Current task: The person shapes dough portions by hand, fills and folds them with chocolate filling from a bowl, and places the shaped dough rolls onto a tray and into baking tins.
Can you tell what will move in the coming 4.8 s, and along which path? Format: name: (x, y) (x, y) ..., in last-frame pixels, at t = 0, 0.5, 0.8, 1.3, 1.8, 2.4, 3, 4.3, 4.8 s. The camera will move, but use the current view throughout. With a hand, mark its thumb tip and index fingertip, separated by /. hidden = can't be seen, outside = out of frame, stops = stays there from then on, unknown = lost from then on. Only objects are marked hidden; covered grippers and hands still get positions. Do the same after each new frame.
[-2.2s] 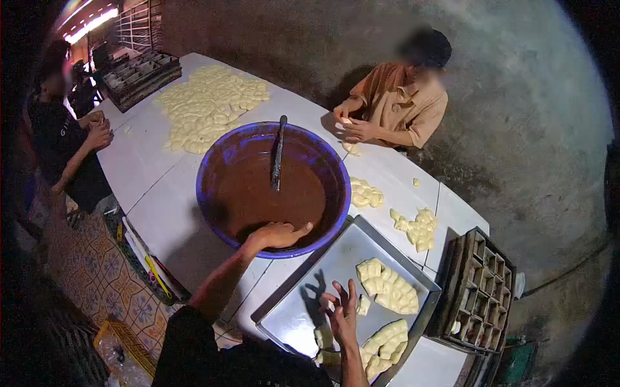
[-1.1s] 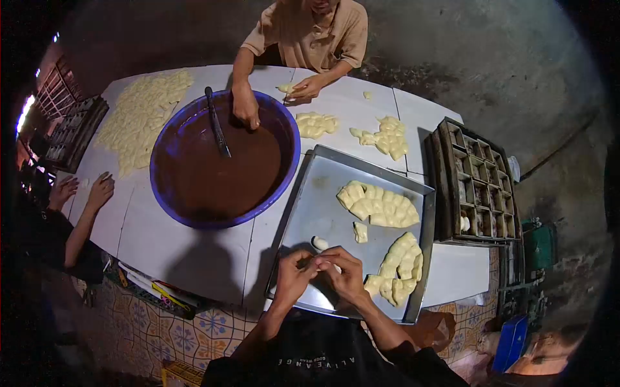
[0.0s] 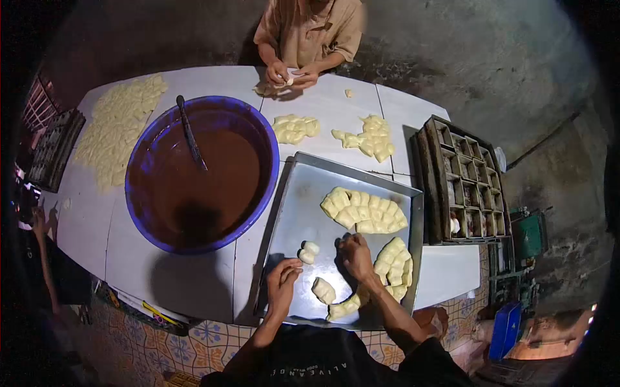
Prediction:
pale dough piece: (351, 238) (314, 283) (331, 276) (238, 216) (297, 255) (311, 281) (314, 238) hidden hidden
left hand: (296, 270)/(299, 259) (320, 281)/(315, 275) (252, 273)/(321, 260) (236, 195)/(231, 206) (299, 264)/(291, 242) (312, 280)/(305, 269) (287, 282)/(288, 276) (315, 289)/(319, 271) (319, 298)/(330, 283)
right hand: (345, 255)/(342, 242) (330, 267)/(316, 258) (324, 296)/(310, 244) (313, 266)/(310, 233) (305, 269)/(304, 254) (315, 275)/(316, 256) (321, 247)/(317, 235) (393, 245)/(397, 232) (328, 296)/(337, 288)

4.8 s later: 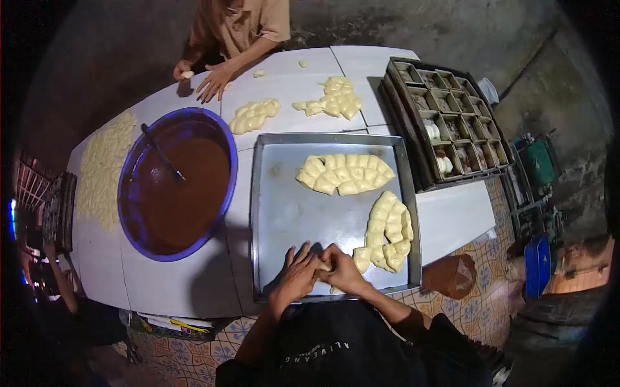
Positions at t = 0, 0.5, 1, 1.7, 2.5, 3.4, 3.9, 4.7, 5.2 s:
pale dough piece: (325, 266) (253, 251) (293, 241) (200, 197) (275, 238) (295, 259) (296, 260) stops
pale dough piece: hidden hidden hidden hidden hidden (316, 240) (294, 250) (199, 204) (252, 231)
left hand: (314, 273)/(321, 254) (258, 253)/(261, 243) (283, 252)/(276, 232) (175, 188)/(196, 192) (271, 246)/(264, 228) (261, 262)/(256, 254) (277, 254)/(275, 240) (175, 194)/(201, 192) (193, 212)/(240, 208)
right hand: (319, 268)/(326, 258) (432, 248)/(425, 247) (286, 249)/(281, 236) (279, 254)/(275, 199) (283, 249)/(271, 238) (297, 265)/(287, 250) (295, 266)/(288, 242) (282, 241)/(276, 201) (281, 225)/(269, 223)

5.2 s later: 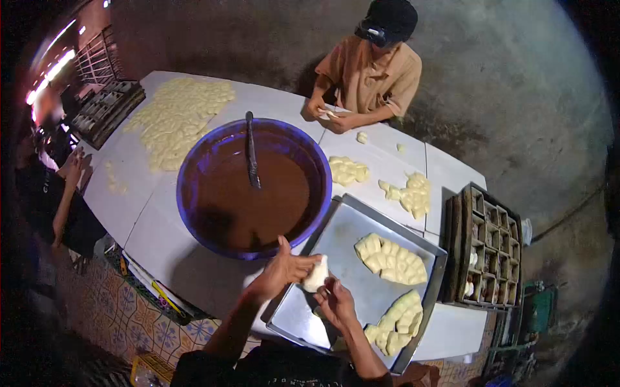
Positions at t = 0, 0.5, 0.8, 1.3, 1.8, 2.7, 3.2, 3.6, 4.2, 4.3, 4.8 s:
pale dough piece: (315, 274) (329, 292) (328, 308) (329, 303) (324, 305) stops
pale dough piece: hidden hidden hidden (345, 346) (342, 347) (342, 324) (290, 283) (347, 314) (341, 318) (348, 311) (333, 314)
left hand: (286, 235)/(320, 252) (325, 292)/(327, 283) (328, 300)/(327, 302) (306, 306)/(305, 296) (312, 303)/(313, 301) (339, 300)/(348, 311) (267, 247)/(288, 257) (359, 316)/(367, 301) (335, 297)/(340, 279) (338, 308)/(329, 274) (324, 295)/(328, 299)
right hand: (337, 281)/(324, 272) (337, 294)/(336, 284) (332, 305)/(332, 297) (329, 311)/(326, 295) (342, 346)/(336, 337) (369, 311)/(378, 292) (376, 340)/(371, 331) (350, 320)/(347, 312) (337, 317)/(339, 305) (343, 309)/(347, 295) (317, 306)/(319, 291)

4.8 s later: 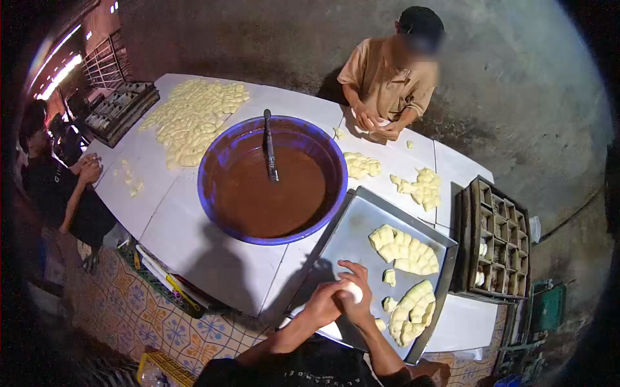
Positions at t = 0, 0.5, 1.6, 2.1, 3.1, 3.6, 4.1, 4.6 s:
pale dough piece: (337, 302) (337, 302) (337, 302) (337, 302) (443, 276) (499, 253) (495, 256) (495, 256)
pale dough piece: (353, 292) (294, 212) (358, 299) (350, 276) hidden hidden hidden hidden
left hand: (342, 279)/(346, 282) (313, 199)/(300, 212) (351, 287)/(346, 290) (327, 287)/(323, 275) (323, 287)/(321, 283) (329, 284)/(324, 278) (358, 289)/(360, 285) (365, 298)/(364, 284)
right hand: (337, 286)/(338, 272) (350, 276)/(354, 248) (349, 296)/(349, 286) (350, 283)/(347, 266) (439, 274)/(452, 262) (508, 246)/(519, 246) (431, 282)/(433, 268) (391, 288)/(394, 277)

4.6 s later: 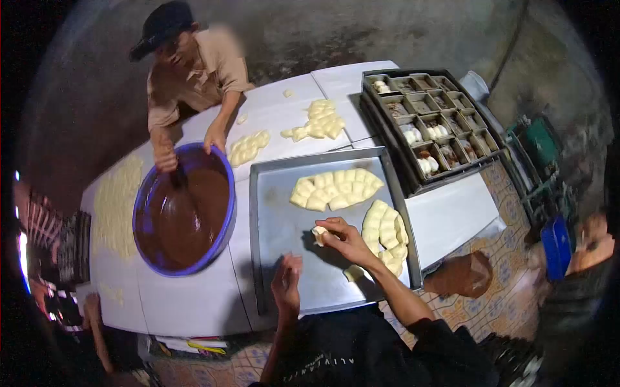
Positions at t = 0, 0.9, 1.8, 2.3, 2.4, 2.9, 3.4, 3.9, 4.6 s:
small dough lump: (319, 234) (289, 277) (295, 252) stops
small dough lump: (353, 274) (353, 274) (331, 286) (304, 289) stops
cluster of dough portions: (385, 235) (385, 235) (385, 235) (385, 235) (385, 235) (368, 252) (369, 244) stops
left hand: (297, 265)/(292, 252) (284, 262)/(287, 253) (280, 279)/(284, 280) (285, 280)/(286, 280) (283, 280)/(283, 279) (310, 292)/(279, 260) (281, 264)/(289, 270) (219, 272)/(221, 261) (282, 276)/(285, 272)
right hand: (321, 239)/(319, 227) (295, 281)/(286, 264) (334, 293)/(327, 285) (377, 205)/(376, 197) (376, 190)/(373, 187) (344, 190)/(348, 184) (293, 218)/(291, 209) (299, 267)/(307, 266) (314, 217)/(315, 206)

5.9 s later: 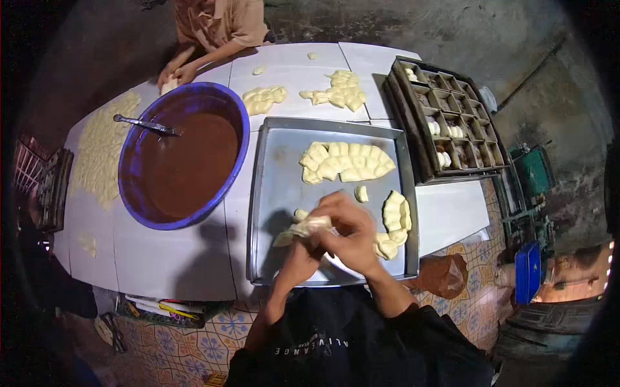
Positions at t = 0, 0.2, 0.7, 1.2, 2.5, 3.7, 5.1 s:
cluster of dough portions: (394, 223) (394, 223) (394, 223) (394, 223) (394, 223) (400, 211) (400, 212)
left hand: (328, 246)/(325, 231) (289, 242)/(288, 238) (317, 237)/(320, 215) (343, 250)/(339, 231) (285, 227)/(317, 212) (302, 217)/(302, 205) (320, 250)/(314, 238)
right hand: (314, 230)/(313, 212) (405, 186)/(421, 159) (379, 241)/(381, 231) (360, 215)/(367, 190) (308, 257)/(307, 229) (384, 246)/(392, 225) (399, 233)/(400, 220)

